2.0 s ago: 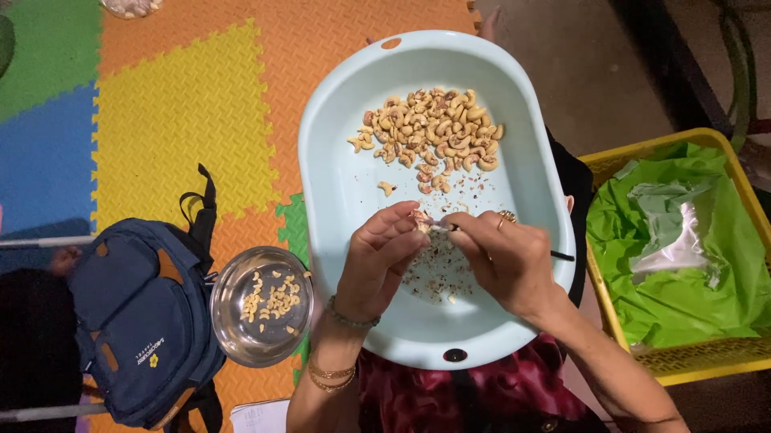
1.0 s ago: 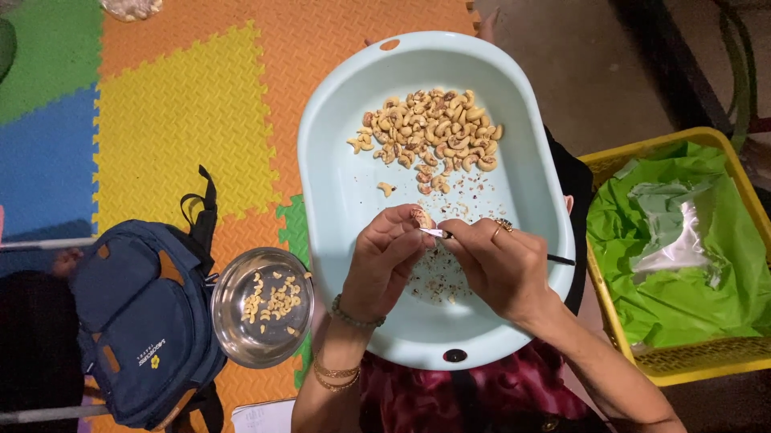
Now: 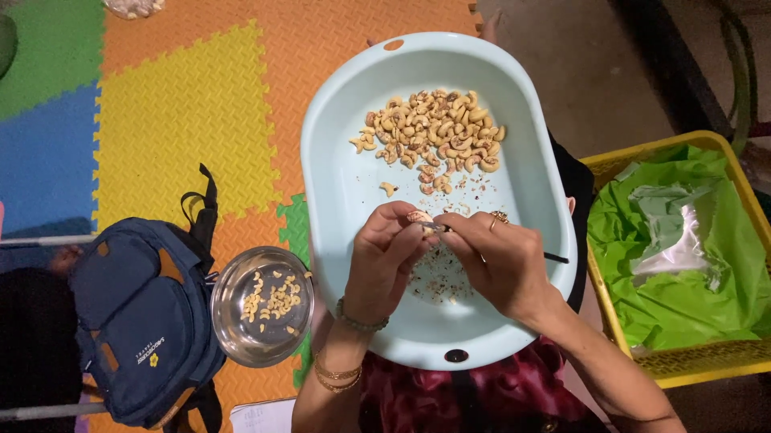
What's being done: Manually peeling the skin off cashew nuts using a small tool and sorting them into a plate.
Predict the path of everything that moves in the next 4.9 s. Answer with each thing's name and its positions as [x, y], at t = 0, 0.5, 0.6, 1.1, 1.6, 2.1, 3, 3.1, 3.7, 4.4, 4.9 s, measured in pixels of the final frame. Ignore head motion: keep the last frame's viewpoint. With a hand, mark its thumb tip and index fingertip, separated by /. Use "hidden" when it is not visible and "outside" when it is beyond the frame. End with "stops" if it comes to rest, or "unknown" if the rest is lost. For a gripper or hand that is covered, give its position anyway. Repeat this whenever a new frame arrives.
cashew nut: [419, 219] [417, 213] [418, 213] [424, 221] [420, 217] [418, 214] [425, 219] [428, 224] [433, 223] [437, 233] [427, 224]
small black-handled peeling knife: [443, 227] [446, 231] [446, 231] [462, 214] [453, 231] [451, 232] [466, 219] [467, 219] [467, 227] [475, 232] [460, 234]
left hand: [417, 229]/[413, 210] [409, 219]/[408, 206] [410, 219]/[409, 207] [417, 223]/[418, 206] [411, 219]/[410, 208] [414, 222]/[406, 207] [417, 222]/[422, 202] [417, 226]/[423, 203] [431, 234]/[428, 212] [442, 249]/[440, 222] [434, 241]/[425, 216]
right hand: [448, 233]/[436, 226] [454, 234]/[447, 227] [455, 235]/[447, 227] [464, 217]/[454, 214] [462, 234]/[453, 227] [459, 239]/[451, 230] [469, 225]/[456, 221] [470, 225]/[459, 219] [448, 229]/[445, 219] [453, 231]/[445, 221] [466, 238]/[456, 232]

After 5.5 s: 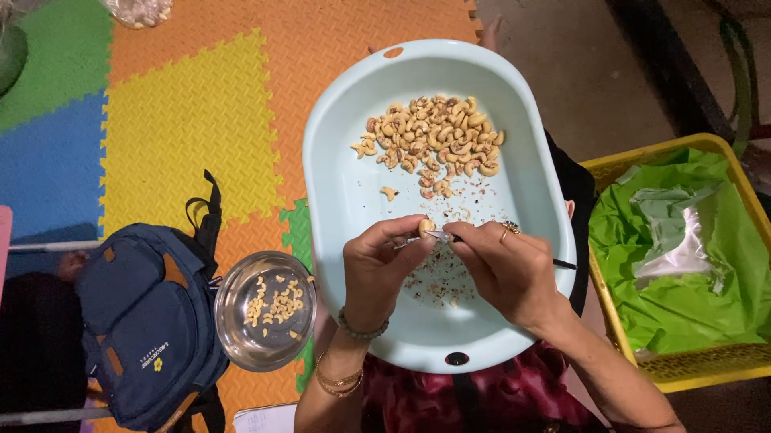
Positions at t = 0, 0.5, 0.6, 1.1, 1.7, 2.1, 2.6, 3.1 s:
small black-handled peeling knife: [454, 237] [458, 225] [459, 231] [453, 237] [464, 222] [472, 231] stops
left hand: [428, 247]/[421, 221] [430, 246]/[429, 220] [426, 243]/[429, 220] [427, 242]/[425, 222] [422, 237]/[425, 212] [430, 237]/[429, 209] [421, 231]/[420, 208] [418, 226]/[419, 204]
right hand: [459, 242]/[450, 236] [464, 230]/[451, 225] [464, 236]/[452, 232] [461, 244]/[454, 236] [469, 227]/[457, 223] [450, 234]/[447, 225] [452, 235]/[450, 234] [462, 231]/[453, 231]

